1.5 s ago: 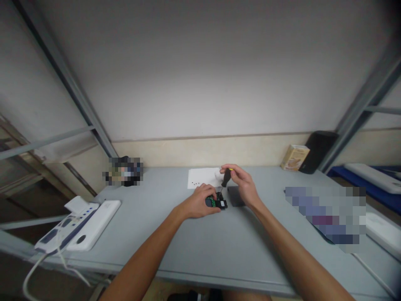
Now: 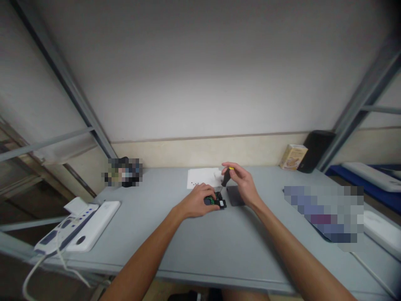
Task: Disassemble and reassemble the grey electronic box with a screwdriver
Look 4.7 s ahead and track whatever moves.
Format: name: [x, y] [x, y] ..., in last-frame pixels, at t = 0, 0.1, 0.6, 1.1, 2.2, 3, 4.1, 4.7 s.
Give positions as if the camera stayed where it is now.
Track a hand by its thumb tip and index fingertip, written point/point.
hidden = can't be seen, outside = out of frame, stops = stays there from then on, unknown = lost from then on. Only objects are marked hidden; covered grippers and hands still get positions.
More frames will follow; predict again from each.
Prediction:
left hand: [220, 209]/[217, 203] [220, 209]/[217, 203] [221, 210]/[217, 201] [220, 208]/[217, 197] [213, 202]/[216, 198] stops

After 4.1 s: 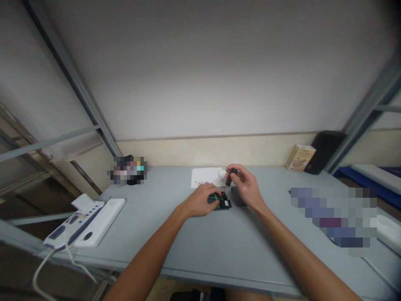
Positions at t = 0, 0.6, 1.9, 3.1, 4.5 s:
black and yellow screwdriver: [229, 181] [229, 181] [229, 180] [228, 181] [235, 174]
left hand: [218, 202]/[223, 198] [218, 201]/[223, 197] [218, 202]/[222, 197] [218, 202]/[223, 196] [216, 188]/[216, 191]
right hand: [231, 173]/[228, 170] [230, 173]/[227, 170] [230, 174]/[227, 170] [230, 174]/[227, 171] [244, 165]/[244, 161]

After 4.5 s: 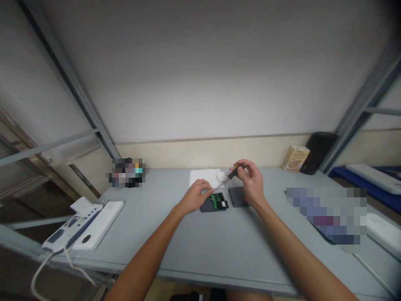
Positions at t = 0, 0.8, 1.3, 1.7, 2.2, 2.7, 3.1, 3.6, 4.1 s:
black and yellow screwdriver: [231, 176] [220, 180] [215, 182] [207, 179] [208, 181] [208, 180] [208, 180] stops
left hand: [213, 190]/[213, 193] [204, 182]/[207, 186] [206, 191]/[208, 195] [205, 192]/[206, 198] stops
right hand: [239, 167]/[239, 163] [221, 177]/[225, 172] [213, 179]/[213, 172] [205, 171]/[201, 171] [210, 172]/[204, 170] [210, 173]/[205, 172] [210, 173]/[205, 170] [213, 171]/[208, 172] [212, 172]/[209, 173]

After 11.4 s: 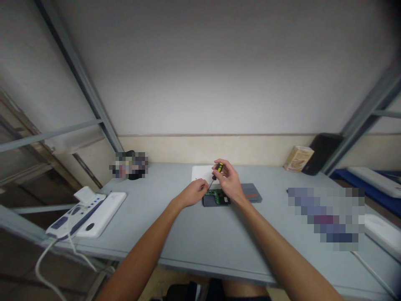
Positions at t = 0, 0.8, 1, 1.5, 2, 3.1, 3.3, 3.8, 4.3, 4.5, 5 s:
black and yellow screwdriver: [216, 176] [216, 176] [217, 175] [217, 174] [220, 171] [216, 176] [217, 175] [218, 174] [219, 173] [223, 170] [237, 165]
left hand: [207, 187]/[208, 192] [208, 186]/[208, 192] [208, 185]/[209, 191] [207, 190]/[210, 191] [209, 188]/[208, 190] [207, 190]/[210, 190] [207, 190]/[210, 190] [206, 190]/[211, 191] [207, 190]/[210, 191] [208, 188]/[209, 189] [211, 177]/[213, 178]
right hand: [214, 171]/[215, 163] [214, 170]/[215, 163] [215, 170]/[216, 163] [217, 169]/[218, 162] [220, 167]/[223, 160] [215, 170]/[217, 163] [216, 170]/[217, 163] [217, 169]/[219, 162] [218, 167]/[221, 161] [223, 164]/[227, 158] [240, 158]/[243, 154]

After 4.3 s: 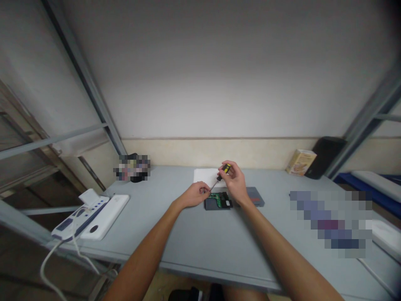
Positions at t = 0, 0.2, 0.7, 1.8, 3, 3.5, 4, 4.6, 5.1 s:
black and yellow screwdriver: [221, 176] [224, 173] [238, 168] [233, 195] [245, 197] [240, 199] stops
green circuit board: [221, 200] [221, 200] [221, 200] [221, 199] [224, 223] stops
left hand: [209, 193]/[211, 194] [210, 191]/[211, 193] [213, 180]/[215, 181] [216, 212]/[213, 185] [219, 210]/[221, 206] [214, 207]/[217, 204] stops
right hand: [220, 171]/[223, 164] [225, 167]/[229, 162] [242, 161]/[245, 157] [229, 208]/[226, 197] [240, 194]/[238, 193] [233, 195]/[232, 195] stops

